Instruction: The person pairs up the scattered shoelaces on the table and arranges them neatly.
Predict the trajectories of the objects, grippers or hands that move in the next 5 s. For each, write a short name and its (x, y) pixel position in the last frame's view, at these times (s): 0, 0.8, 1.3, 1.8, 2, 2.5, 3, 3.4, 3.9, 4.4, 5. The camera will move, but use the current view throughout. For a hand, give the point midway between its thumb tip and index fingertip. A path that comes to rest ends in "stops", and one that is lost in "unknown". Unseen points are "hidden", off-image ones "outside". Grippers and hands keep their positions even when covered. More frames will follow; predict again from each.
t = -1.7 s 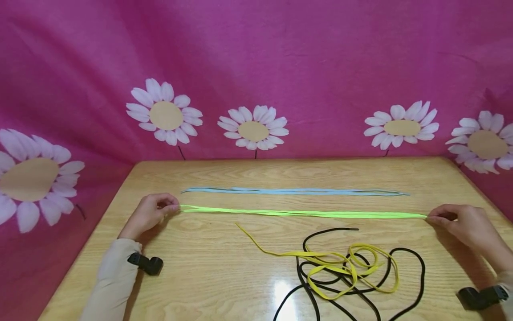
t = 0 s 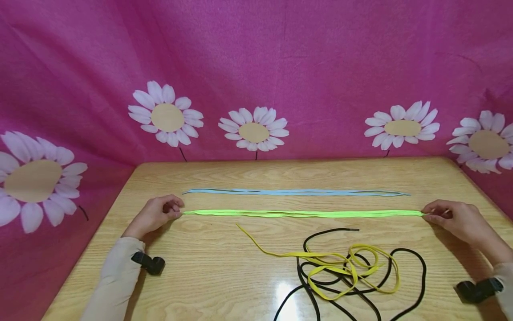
yellow shoelace: (337, 256) (338, 256) (336, 269) (336, 274) (337, 274) (332, 275) (325, 279) (308, 270) (303, 257) (294, 245) (290, 243)
yellow shoelace: (362, 272) (363, 272) (363, 279) (369, 288) (369, 289) (370, 295) (350, 290) (353, 298) (366, 289) (376, 278) (386, 275)
black round shoelace: (337, 279) (337, 279) (337, 279) (342, 293) (343, 293) (343, 293) (338, 294) (346, 293) stops
left hand: (189, 209) (243, 232) (235, 249) (239, 247) (235, 252) (226, 252) (212, 248) (200, 239) (186, 233) (177, 229) (167, 226)
right hand: (418, 211) (360, 241) (353, 271) (340, 244) (335, 240) (348, 268) (336, 283) (342, 275) (358, 268) (381, 257) (399, 246)

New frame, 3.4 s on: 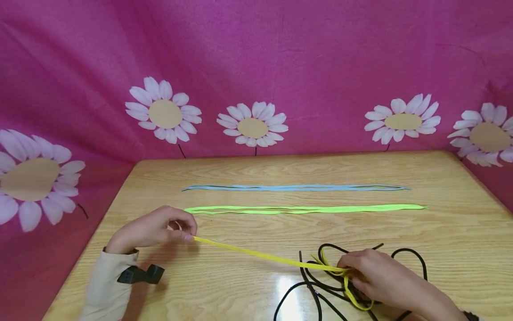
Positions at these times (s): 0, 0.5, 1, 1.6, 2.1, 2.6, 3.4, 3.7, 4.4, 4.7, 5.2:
yellow shoelace: (309, 266) (303, 253) (294, 241) (290, 239) (286, 252) (286, 251) (287, 251) (287, 251) (286, 227) (289, 214) (295, 215)
yellow shoelace: (353, 292) (366, 284) (376, 273) (386, 270) (384, 270) (384, 272) (383, 264) stops
left hand: (199, 236) (186, 230) (176, 226) (167, 223) (158, 221) (160, 223) (159, 222) (156, 219) (142, 208) (145, 208) (155, 212)
right hand: (342, 270) (358, 263) (381, 252) (399, 241) (418, 226) (403, 261) (389, 277) (396, 261) (424, 226) (432, 215) (433, 210)

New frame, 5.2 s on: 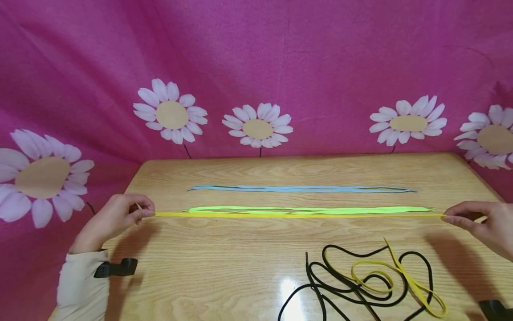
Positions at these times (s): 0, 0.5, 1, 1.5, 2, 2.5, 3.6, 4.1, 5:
yellow shoelace: (299, 216) (304, 219) (307, 221) (308, 226) (309, 230) stops
left hand: (161, 211) (173, 217) (178, 218) (185, 222) (189, 224) (192, 224) (184, 217) (269, 238) (327, 258)
right hand: (440, 212) (436, 213) (436, 214) (436, 220) (432, 227) (431, 228) (439, 225) (401, 244) (389, 255)

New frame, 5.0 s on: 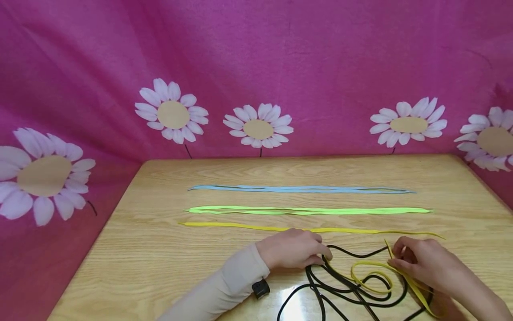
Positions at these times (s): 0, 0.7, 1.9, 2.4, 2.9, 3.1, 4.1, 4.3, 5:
yellow shoelace: (388, 266) (371, 262) (324, 248) (319, 242) (317, 240) (315, 237) (321, 250) (321, 250) (315, 228)
black round shoelace: (354, 290) (344, 281) stops
left hand: (327, 258) (300, 262) (186, 234) (180, 234) (186, 231) (191, 231) (202, 243) (199, 238) (196, 220)
right hand: (388, 256) (418, 254) (460, 238) unknown

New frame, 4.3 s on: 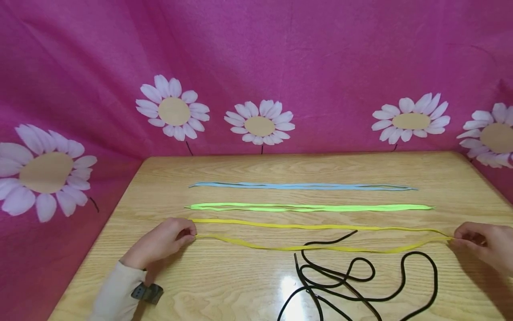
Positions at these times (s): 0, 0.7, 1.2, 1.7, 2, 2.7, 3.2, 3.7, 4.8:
yellow shoelace: (322, 247) (317, 225) (312, 225) (312, 230) stops
black round shoelace: (346, 276) (346, 276) (346, 276) (346, 276) (346, 276) (346, 276) (346, 276) (346, 276) (352, 285)
black round shoelace: (403, 279) (403, 279) (403, 279) (403, 279) (403, 279) (403, 279) (403, 279) (403, 279) (397, 302)
left hand: (201, 235) (197, 217) (198, 215) (194, 221) (194, 223) (194, 223) (192, 223) (260, 267) (287, 310)
right hand: (445, 237) (439, 225) (430, 226) (431, 229) (433, 231) (430, 227) (411, 228) (361, 248) (392, 276)

